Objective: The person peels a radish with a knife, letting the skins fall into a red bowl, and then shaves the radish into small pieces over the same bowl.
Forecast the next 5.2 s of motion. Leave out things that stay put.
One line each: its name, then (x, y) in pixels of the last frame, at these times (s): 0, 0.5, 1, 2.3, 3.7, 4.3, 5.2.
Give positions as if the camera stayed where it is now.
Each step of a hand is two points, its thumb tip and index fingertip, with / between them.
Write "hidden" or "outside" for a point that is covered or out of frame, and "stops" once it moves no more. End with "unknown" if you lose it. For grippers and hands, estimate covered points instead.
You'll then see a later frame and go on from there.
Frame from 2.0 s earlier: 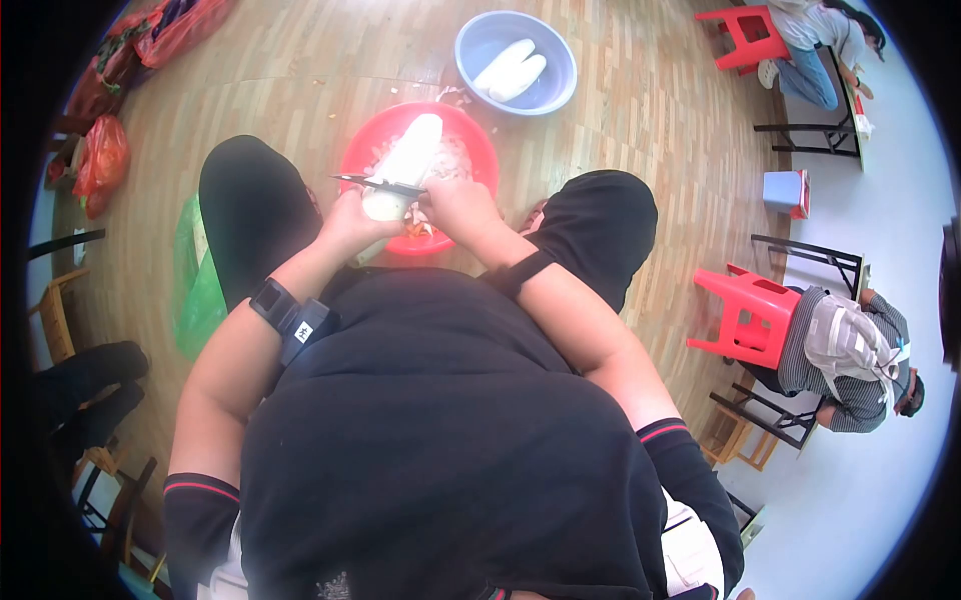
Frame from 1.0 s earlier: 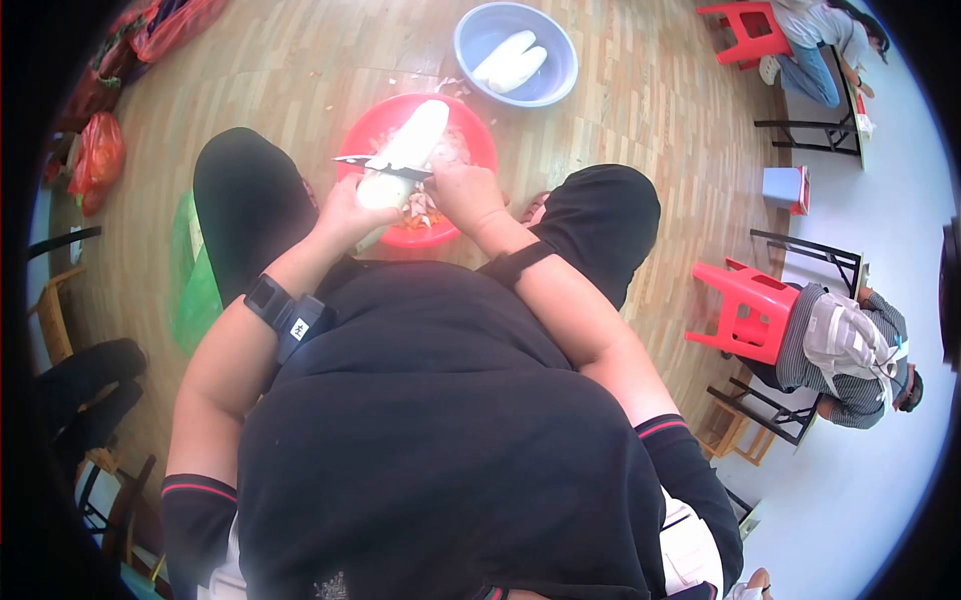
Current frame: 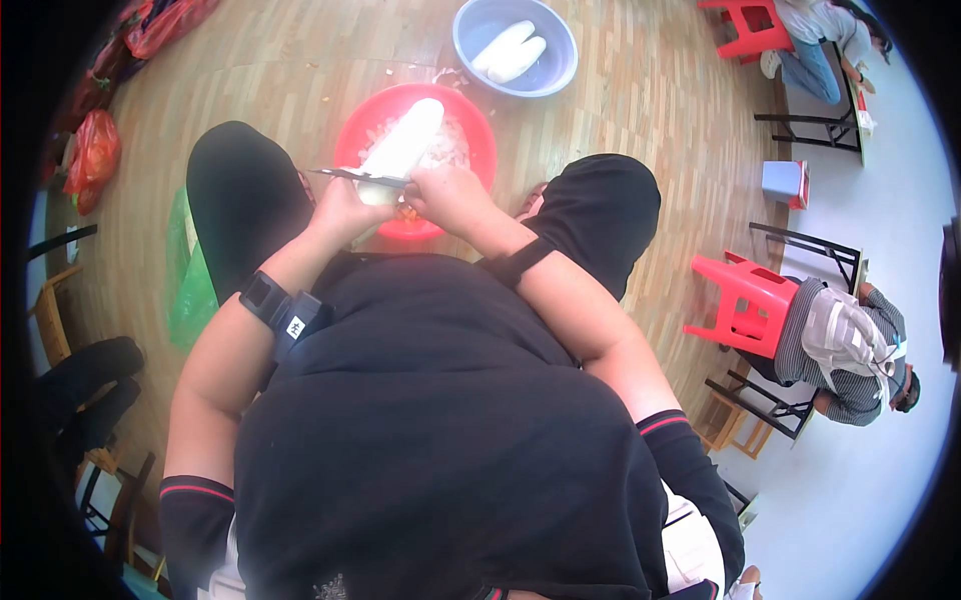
long white radish: (399, 150) (401, 148) (399, 157) outside (461, 186) (477, 175) (409, 163)
kitchen knife: (378, 180) (398, 164) (426, 149) (521, 90) (576, 157) (573, 140) (419, 138)
left hand: (396, 208)/(387, 184) (398, 208)/(371, 175) (391, 215)/(365, 184) (527, 109)/outside (445, 243)/(440, 187) (455, 238)/(468, 188) (410, 168)/(434, 167)
right hand: (410, 197)/(417, 194) (425, 177)/(440, 173) (448, 163)/(460, 162) (548, 94)/(473, 100) (560, 145)/(536, 157) (564, 135)/(534, 138) (444, 172)/(457, 159)

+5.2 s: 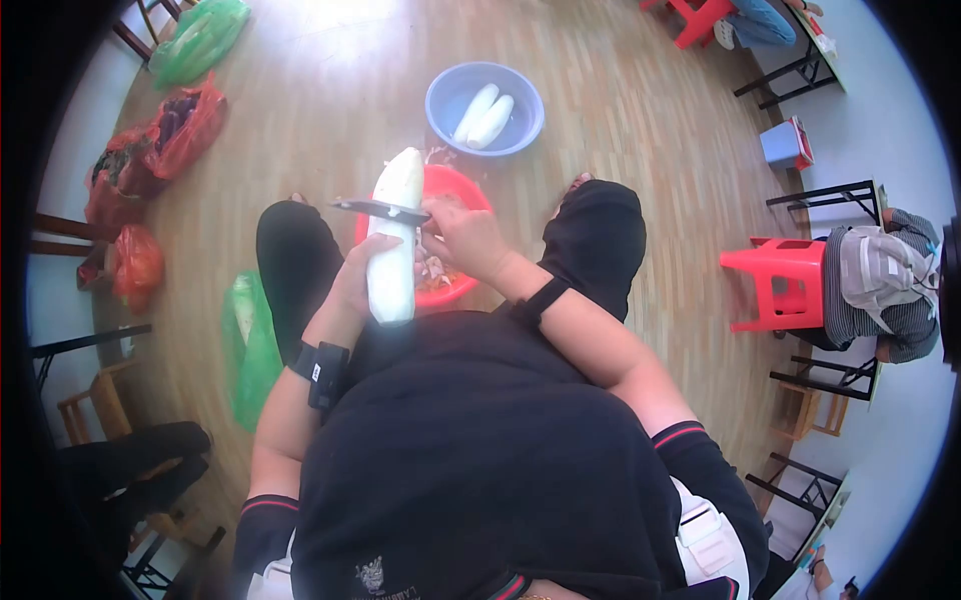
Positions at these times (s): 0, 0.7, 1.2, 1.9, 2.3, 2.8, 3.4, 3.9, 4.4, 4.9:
kitchen knife: (399, 214) (392, 224) (427, 192) (392, 212) (417, 183) (386, 222) (393, 227) (394, 231) (427, 204) (450, 193)
left hand: (393, 239)/(415, 234) (400, 246)/(409, 249) (395, 249)/(408, 252) (383, 240)/(409, 240) (381, 245)/(404, 244) (392, 247)/(406, 247) (401, 253)/(404, 253) (403, 258)/(404, 250) (402, 265)/(405, 260) (395, 249)/(394, 229)
right hand: (426, 236)/(434, 224) (420, 241)/(432, 232) (437, 215)/(448, 206) (418, 227)/(432, 217) (436, 207)/(449, 203) (417, 235)/(432, 225) (425, 236)/(434, 230) (427, 241)/(433, 233) (443, 217)/(454, 213) (445, 206)/(452, 206)

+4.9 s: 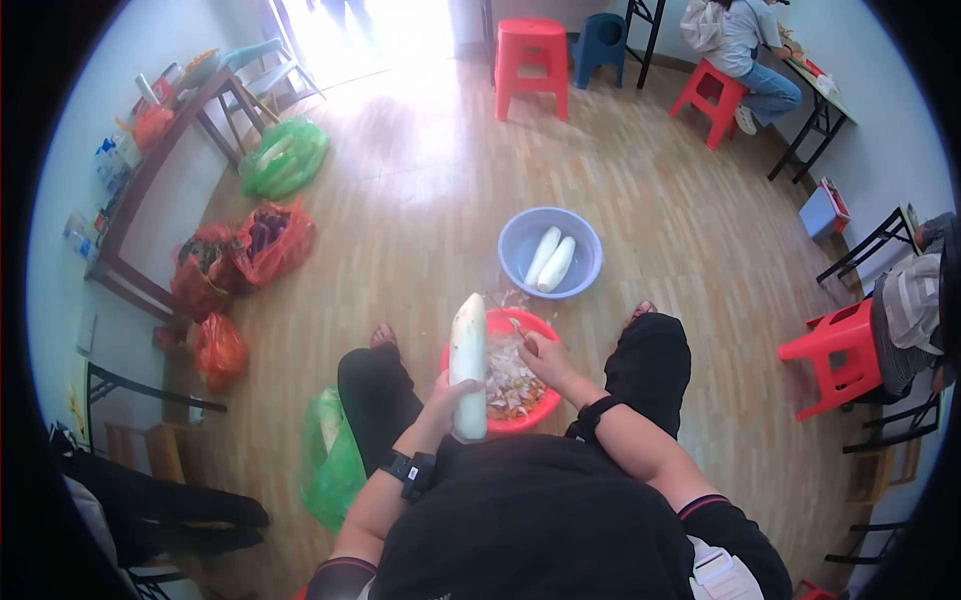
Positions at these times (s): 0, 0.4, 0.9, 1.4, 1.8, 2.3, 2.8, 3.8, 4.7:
long white radish: (468, 366) (471, 365) (476, 373) (479, 378) (479, 378) (477, 379) (483, 390) (479, 400) (476, 383)
kitchen knife: (524, 337) (527, 330) (483, 355) (475, 365) (477, 362) (486, 349) (501, 356) (528, 359) (477, 371)
left hand: (480, 384)/(478, 367) (479, 374)/(479, 360) (486, 378)/(489, 374) (488, 381)/(489, 374) (489, 384)/(490, 375) (487, 383)/(487, 378) (493, 388)/(491, 382) (489, 389)/(495, 397) (488, 386)/(488, 384)
right hand: (520, 349)/(526, 348) (523, 348)/(526, 345) (509, 366)/(512, 356) (506, 367)/(509, 357) (507, 367)/(511, 359) (511, 355)/(514, 346) (520, 359)/(527, 355) (543, 370)/(547, 367) (503, 373)/(510, 370)

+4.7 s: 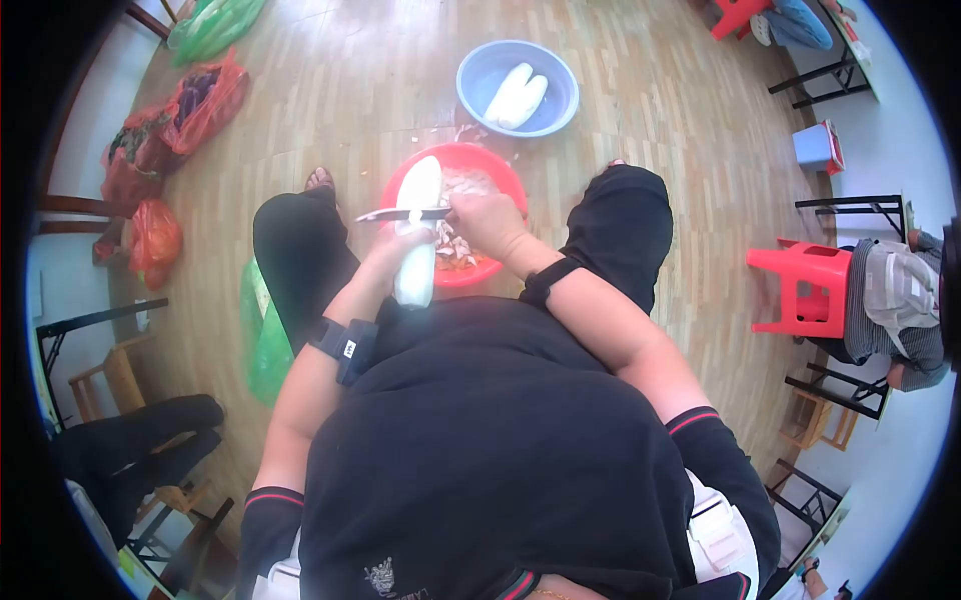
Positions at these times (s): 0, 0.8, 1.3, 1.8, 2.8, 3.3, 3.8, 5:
long white radish: (417, 229) (419, 232) (421, 238) (415, 238) (352, 191) (331, 214) (344, 220) (389, 209)
kitchen knife: (419, 214) (429, 205) (450, 195) (437, 202) (473, 187) (467, 180) (464, 183) (470, 169)
left hand: (432, 234)/(432, 232) (436, 242)/(434, 226) (437, 245)/(435, 237) (432, 243)/(431, 236) (353, 200)/(386, 183) (328, 208)/(361, 196) (358, 222)/(367, 194) (408, 212)/(404, 195)
right hand: (452, 218)/(460, 214) (457, 204)/(469, 200) (474, 200)/(486, 193) (464, 211)/(472, 207) (474, 210)/(490, 210) (468, 206)/(472, 191) (478, 211)/(479, 196) (473, 197)/(480, 207)

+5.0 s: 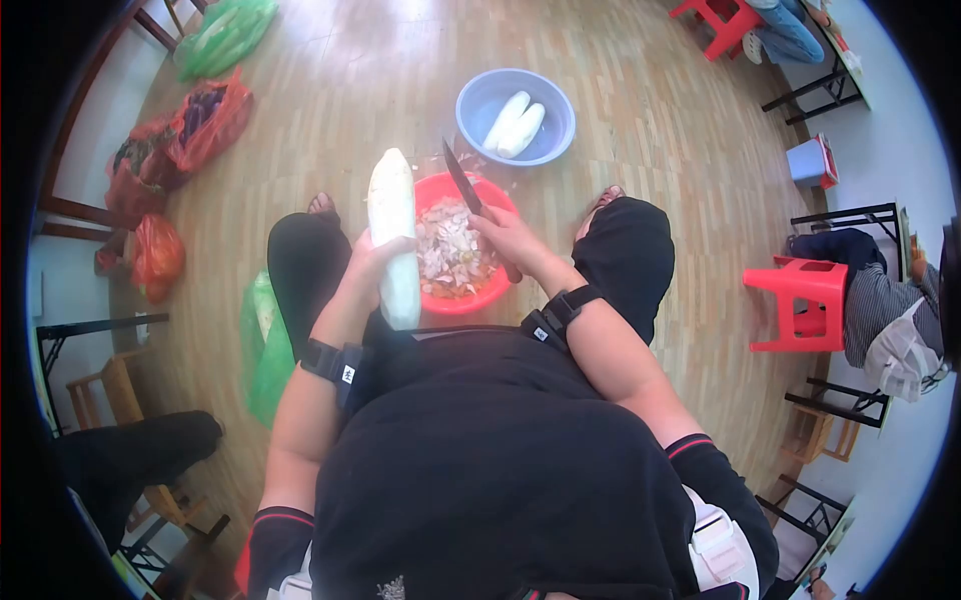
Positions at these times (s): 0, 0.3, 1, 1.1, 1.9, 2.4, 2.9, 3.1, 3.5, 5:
long white radish: (393, 238) (413, 243) (422, 261) (421, 262) (417, 267) stops
kitchen knife: (471, 199) (432, 223) (429, 228) (430, 230) (423, 237) (456, 214) (420, 244) (425, 237) (452, 211) (431, 231)
left hand: (412, 242)/(408, 225) (433, 250)/(430, 234) (442, 265)/(440, 250) (440, 267)/(438, 256) (436, 264)/(434, 258) (433, 268)/(431, 266) (434, 271)/(432, 265) stops
right hand: (474, 228)/(481, 237) (465, 233)/(477, 226) (458, 236)/(472, 231) (459, 236)/(472, 231) (450, 247)/(462, 241) (475, 229)/(487, 226) (442, 255)/(455, 247) (447, 248)/(461, 244) (472, 226)/(481, 211) (455, 241)/(468, 236)

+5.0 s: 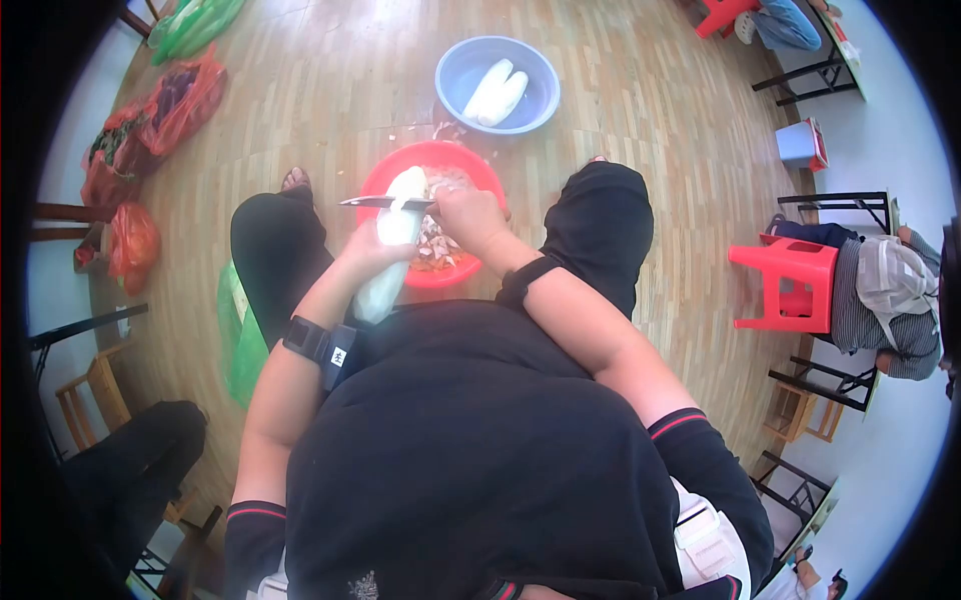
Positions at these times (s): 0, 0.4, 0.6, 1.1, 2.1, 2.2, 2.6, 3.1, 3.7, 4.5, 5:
long white radish: (392, 244) (393, 244) (391, 242) (393, 245) (396, 243) (396, 243) (396, 243) (395, 240) (387, 228) (382, 215) (392, 219)
kitchen knife: (405, 202) (417, 197) (422, 191) (396, 214) (409, 207) (399, 216) (407, 203) (425, 187) (442, 188) (455, 168) (467, 159)
left hand: (412, 250)/(406, 237) (413, 252)/(407, 240) (412, 250)/(408, 239) (418, 254)/(411, 231) (419, 255)/(404, 229) (424, 252)/(410, 226) (421, 255)/(405, 225) (415, 254)/(397, 233) (402, 233)/(393, 220) (388, 215)/(395, 208) (408, 222)/(408, 209)
right hand: (431, 212)/(445, 208) (441, 208)/(453, 204) (447, 204)/(460, 197) (421, 221)/(438, 216) (434, 217)/(448, 211) (427, 226)/(438, 220) (432, 211)/(446, 207) (443, 205)/(456, 205) (439, 202)/(455, 188) (448, 196)/(451, 181) (460, 176)/(463, 158)

